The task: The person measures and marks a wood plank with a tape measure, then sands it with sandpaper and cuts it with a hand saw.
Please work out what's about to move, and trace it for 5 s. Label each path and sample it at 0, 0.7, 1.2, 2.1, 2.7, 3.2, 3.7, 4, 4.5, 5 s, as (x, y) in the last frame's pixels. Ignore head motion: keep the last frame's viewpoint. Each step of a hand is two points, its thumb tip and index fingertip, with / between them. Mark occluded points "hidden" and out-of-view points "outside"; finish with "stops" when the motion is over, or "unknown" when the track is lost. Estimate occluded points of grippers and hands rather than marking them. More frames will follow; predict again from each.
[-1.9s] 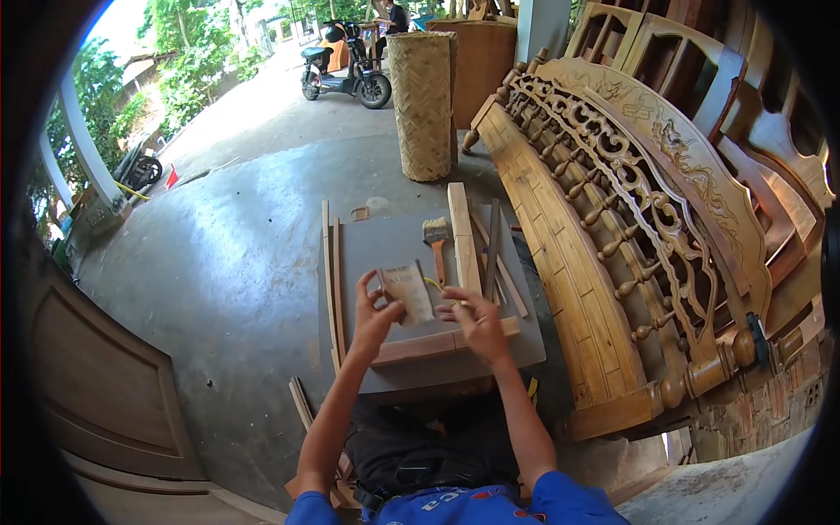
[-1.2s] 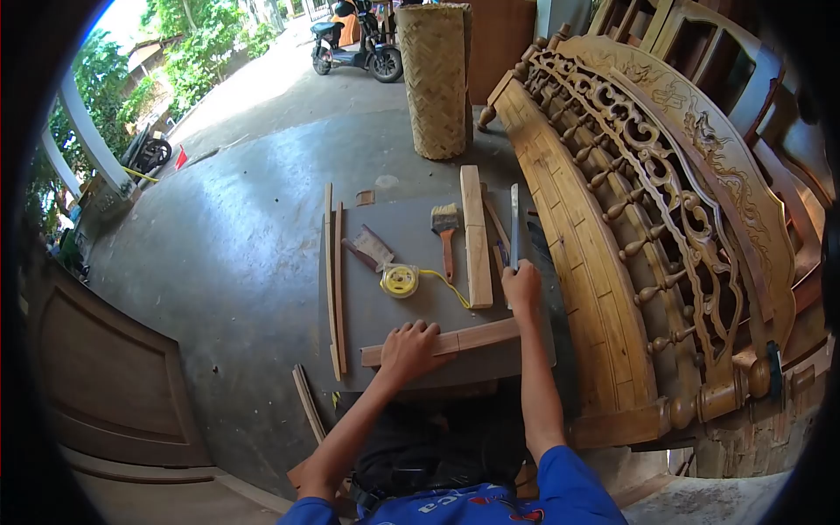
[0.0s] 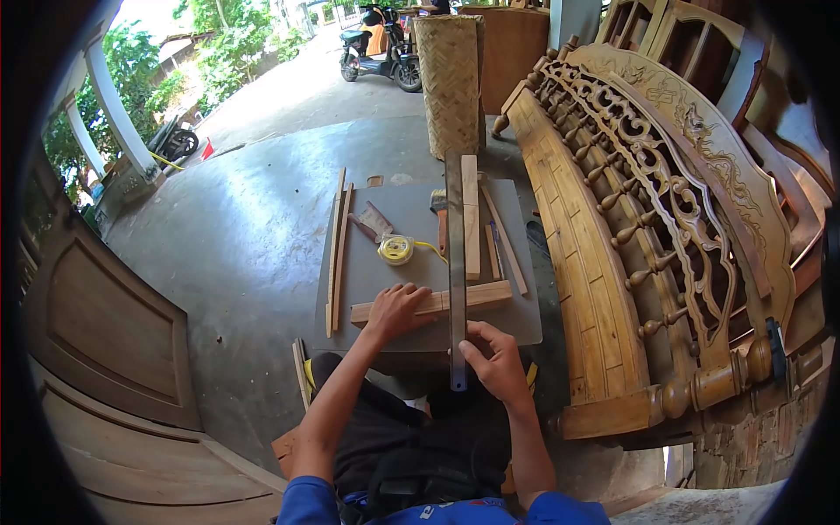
long thin metal saw blade: (457, 273) (431, 352) (470, 317) (436, 292) (428, 279) (421, 249) (420, 256) (436, 313) (437, 307) (435, 300)
thick reddish wooden plank: (433, 303) (417, 302) (417, 302) (423, 295) (415, 280) stops
left hand: (432, 318)/(427, 293) (429, 359)/(435, 347) (418, 295)/(411, 269) (426, 307)/(416, 286) (422, 293)/(414, 275) stops
right hand: (461, 345)/(455, 331) (496, 359)/(466, 347) (464, 368)/(456, 355) (439, 351)/(445, 307) (440, 344)/(441, 298) (432, 301)/(432, 261) (432, 310)/(432, 270) (453, 372)/(448, 326) (447, 357)/(445, 312) (447, 356)/(445, 314)

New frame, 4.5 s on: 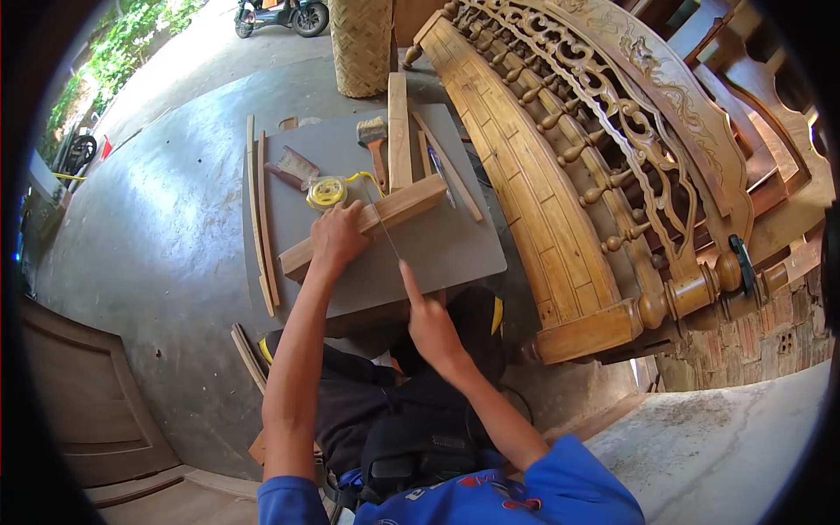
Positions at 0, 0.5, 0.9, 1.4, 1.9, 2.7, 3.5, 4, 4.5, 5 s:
long thin metal saw blade: (395, 251) (392, 243) (374, 207) (363, 189) (366, 190) (424, 286) (403, 266) (410, 278) (417, 296) (399, 255)
thick reddish wooden plank: (367, 222) (363, 222) (362, 222) (363, 220) (362, 222) (370, 237) (364, 223) (374, 248) stops
left hand: (368, 238)/(358, 212) (362, 237)/(355, 217) (362, 235)/(355, 216) (364, 234)/(355, 212) (363, 234)/(354, 212) (368, 247)/(359, 234) (368, 236)/(353, 217) (390, 270)/(360, 238) (383, 276)/(358, 239) (379, 274)/(356, 234)
right hand: (416, 306)/(406, 255) (417, 305)/(406, 257) (399, 274)/(391, 226) (390, 254)/(384, 205) (390, 256)/(382, 207) (451, 356)/(451, 318) (436, 341)/(429, 296) (437, 346)/(438, 309) (443, 364)/(441, 325) (421, 323)/(414, 272)

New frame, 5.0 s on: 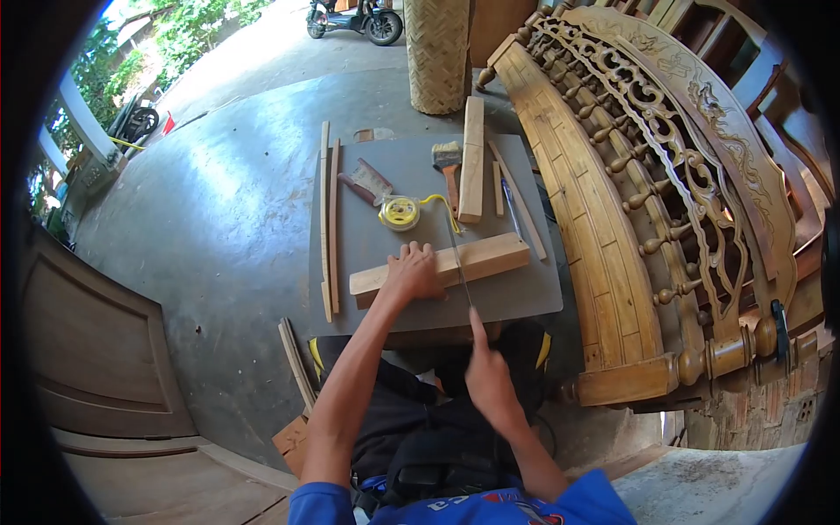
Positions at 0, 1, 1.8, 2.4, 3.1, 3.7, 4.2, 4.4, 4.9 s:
long thin metal saw blade: (466, 286) (451, 246) (455, 264) (448, 234) (465, 289) (453, 252) stops
thick reddish wooden plank: (441, 269) (437, 251) (434, 244) (436, 240) (433, 247) (437, 251) (436, 247) stops
left hand: (442, 299)/(424, 257) (438, 264)/(425, 242) (439, 263)/(422, 240) (440, 265)/(421, 240) (438, 268)/(423, 241) (437, 263)/(426, 241) (433, 259)/(425, 238) stops
right hand: (476, 353)/(479, 305) (460, 311)/(465, 267) (465, 330)/(466, 289) (459, 300)/(462, 256) (479, 348)/(478, 311) (471, 309)/(469, 270) (470, 310)/(474, 275) stops

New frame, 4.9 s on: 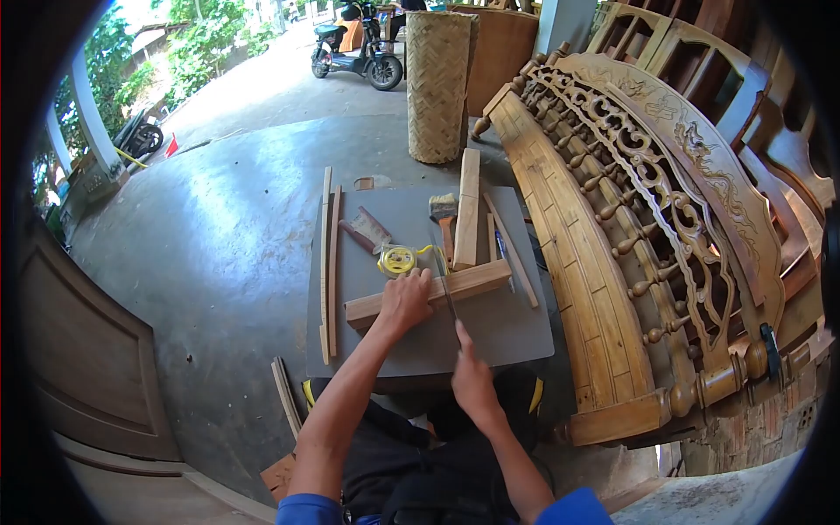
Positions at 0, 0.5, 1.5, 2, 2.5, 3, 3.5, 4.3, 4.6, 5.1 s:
long thin metal saw blade: (450, 303) (454, 309) (453, 313) (453, 326) (460, 344) (456, 340) (466, 345) (486, 355) (561, 365) (538, 326)
left hand: (430, 305)/(423, 283) (428, 302)/(422, 284) (426, 302)/(424, 283) (427, 306)/(421, 284) (428, 309)/(421, 283) (427, 308)/(423, 285) (425, 306)/(421, 285) (428, 309)/(424, 276) (395, 368)/(390, 369) (362, 396)/(357, 362)
right hand: (462, 359)/(465, 326) (466, 365)/(468, 326) (462, 367)/(465, 327) (463, 374)/(466, 339) (470, 393)/(477, 359) (465, 397)/(467, 357) (480, 403)/(483, 369) (501, 404)/(502, 385) (527, 386)/(512, 393) (503, 359)/(494, 357)

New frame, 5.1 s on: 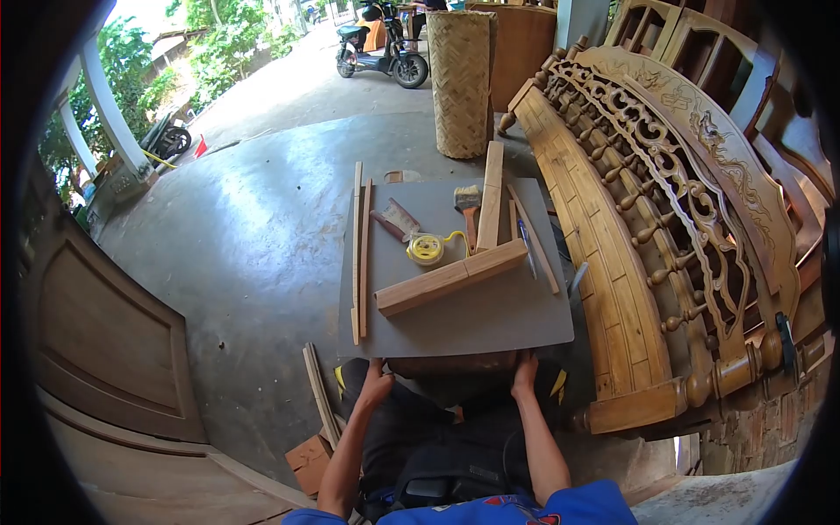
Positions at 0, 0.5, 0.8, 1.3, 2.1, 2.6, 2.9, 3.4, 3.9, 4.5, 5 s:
long thin metal saw blade: (559, 312) (561, 347) (561, 371) (501, 323) (486, 334) (483, 334) (465, 275) (473, 305) (476, 311) (474, 307) (485, 337)
left hand: (388, 376)/(386, 344) (397, 399)/(389, 375) (424, 402)/(429, 387) (460, 306)/(449, 285) (456, 299)/(447, 285) stops
right hand: (525, 344)/(517, 342) (531, 361)/(521, 361) (539, 394)/(526, 403) (506, 378)/(513, 356) (506, 415)/(502, 364) (500, 408)/(497, 359) (482, 334)/(480, 290) (485, 360)/(487, 317) (487, 371)/(489, 330) (486, 367)/(487, 326) (496, 401)/(498, 365)

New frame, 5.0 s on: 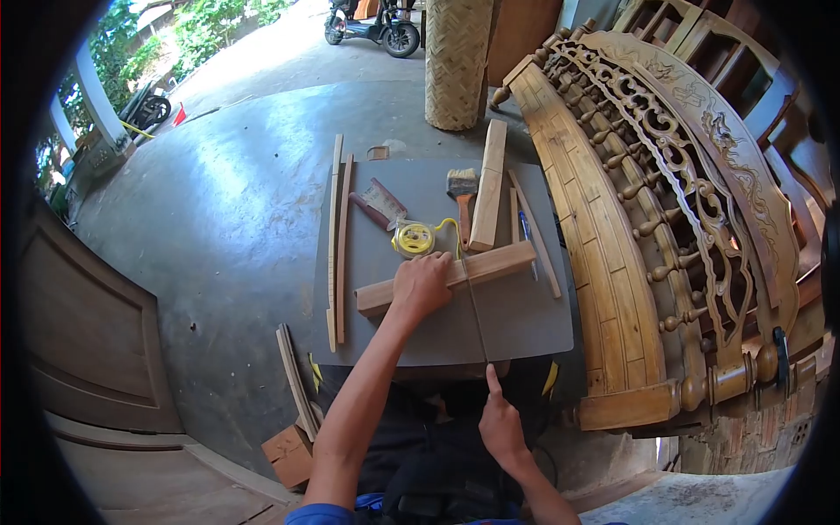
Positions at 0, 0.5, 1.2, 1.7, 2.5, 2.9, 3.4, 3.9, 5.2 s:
long thin metal saw blade: (479, 331) (477, 297) (457, 250) (458, 250) (484, 334) (457, 246) (454, 245) (457, 249) (473, 308)
right hand: (489, 401)/(494, 363) (492, 357)/(492, 317) (471, 314)/(474, 266) (471, 304)/(472, 263) (500, 406)/(501, 366) (469, 310)/(470, 266) (469, 296)/(469, 257) (475, 314)/(473, 268) (488, 362)/(487, 325)

